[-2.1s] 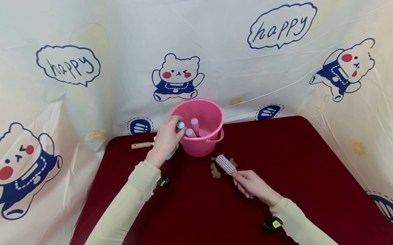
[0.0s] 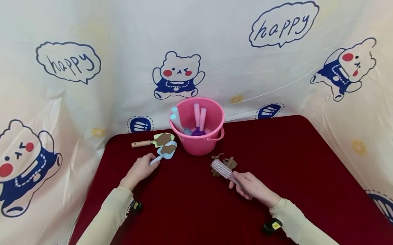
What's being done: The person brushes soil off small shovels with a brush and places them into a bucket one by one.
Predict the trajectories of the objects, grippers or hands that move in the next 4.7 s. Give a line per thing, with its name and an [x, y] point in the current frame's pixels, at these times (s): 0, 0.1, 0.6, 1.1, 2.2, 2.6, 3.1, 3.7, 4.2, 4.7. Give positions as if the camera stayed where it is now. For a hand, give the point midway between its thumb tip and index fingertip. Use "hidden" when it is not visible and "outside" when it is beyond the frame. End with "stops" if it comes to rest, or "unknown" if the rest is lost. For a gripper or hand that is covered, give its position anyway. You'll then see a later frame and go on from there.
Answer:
light blue pointed shovel: [163, 154] [164, 156] [178, 166] [193, 170] [197, 172] [199, 172] [198, 171] stops
pink cleaning brush: [228, 174] [228, 174] [226, 168] [214, 173] [216, 173] [213, 174] [216, 171] stops
left hand: [152, 162] [152, 166] [165, 176] [180, 181] [185, 182] [186, 182] stops
right hand: [226, 181] [227, 180] [225, 174] [213, 181] [215, 182] [213, 182] [215, 180] [218, 176] stops

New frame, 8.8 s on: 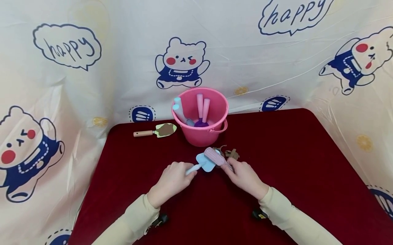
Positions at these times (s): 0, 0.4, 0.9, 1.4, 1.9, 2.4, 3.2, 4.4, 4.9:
light blue pointed shovel: [201, 164] [201, 163] [202, 163] [203, 164] [204, 163] [204, 160] [206, 159] [206, 158] [210, 156]
pink cleaning brush: [221, 161] [217, 166] [220, 162] [228, 158] [224, 159] [232, 153] [227, 163] [231, 159] [224, 165]
left hand: [188, 175] [190, 172] [190, 172] [190, 173] [192, 173] [191, 171] [192, 171] [194, 170] [197, 170]
right hand: [220, 169] [217, 173] [220, 170] [225, 167] [224, 168] [229, 162] [222, 170] [225, 166] [220, 170]

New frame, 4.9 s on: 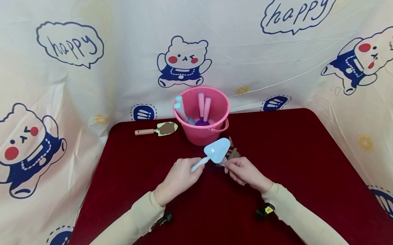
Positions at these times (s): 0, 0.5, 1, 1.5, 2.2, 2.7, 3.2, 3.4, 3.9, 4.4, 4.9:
light blue pointed shovel: [211, 155] [210, 156] [209, 156] [206, 152] [198, 116] [192, 117] [187, 118] stops
pink cleaning brush: [225, 164] [226, 163] [228, 162] [234, 156] [237, 158] [234, 160] [232, 161] [231, 162] [231, 164] stops
left hand: [198, 168] [197, 169] [196, 167] [189, 163] [182, 120] [189, 118] [177, 114] [170, 121] [152, 131] [144, 134] [145, 139]
right hand: [221, 169] [222, 167] [223, 167] [229, 163] [233, 168] [230, 170] [229, 171] [229, 172] [229, 172] stops

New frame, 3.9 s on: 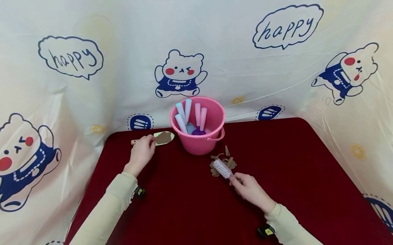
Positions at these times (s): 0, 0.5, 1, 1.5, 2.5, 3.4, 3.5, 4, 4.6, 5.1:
green shovel with wooden handle: [155, 140] [154, 137] [153, 138] [153, 143] [182, 170] [200, 176] [200, 176] [198, 174] [200, 174] [201, 173]
pink cleaning brush: [227, 174] [226, 173] [226, 174] [224, 174] [224, 172] [216, 174] stops
left hand: [149, 141] [140, 143] [142, 148] [144, 151] [167, 175] [185, 179] [186, 180] [185, 179] [185, 181] [188, 179]
right hand: [225, 182] [223, 183] [223, 184] [221, 184] [223, 178] [215, 180] stops

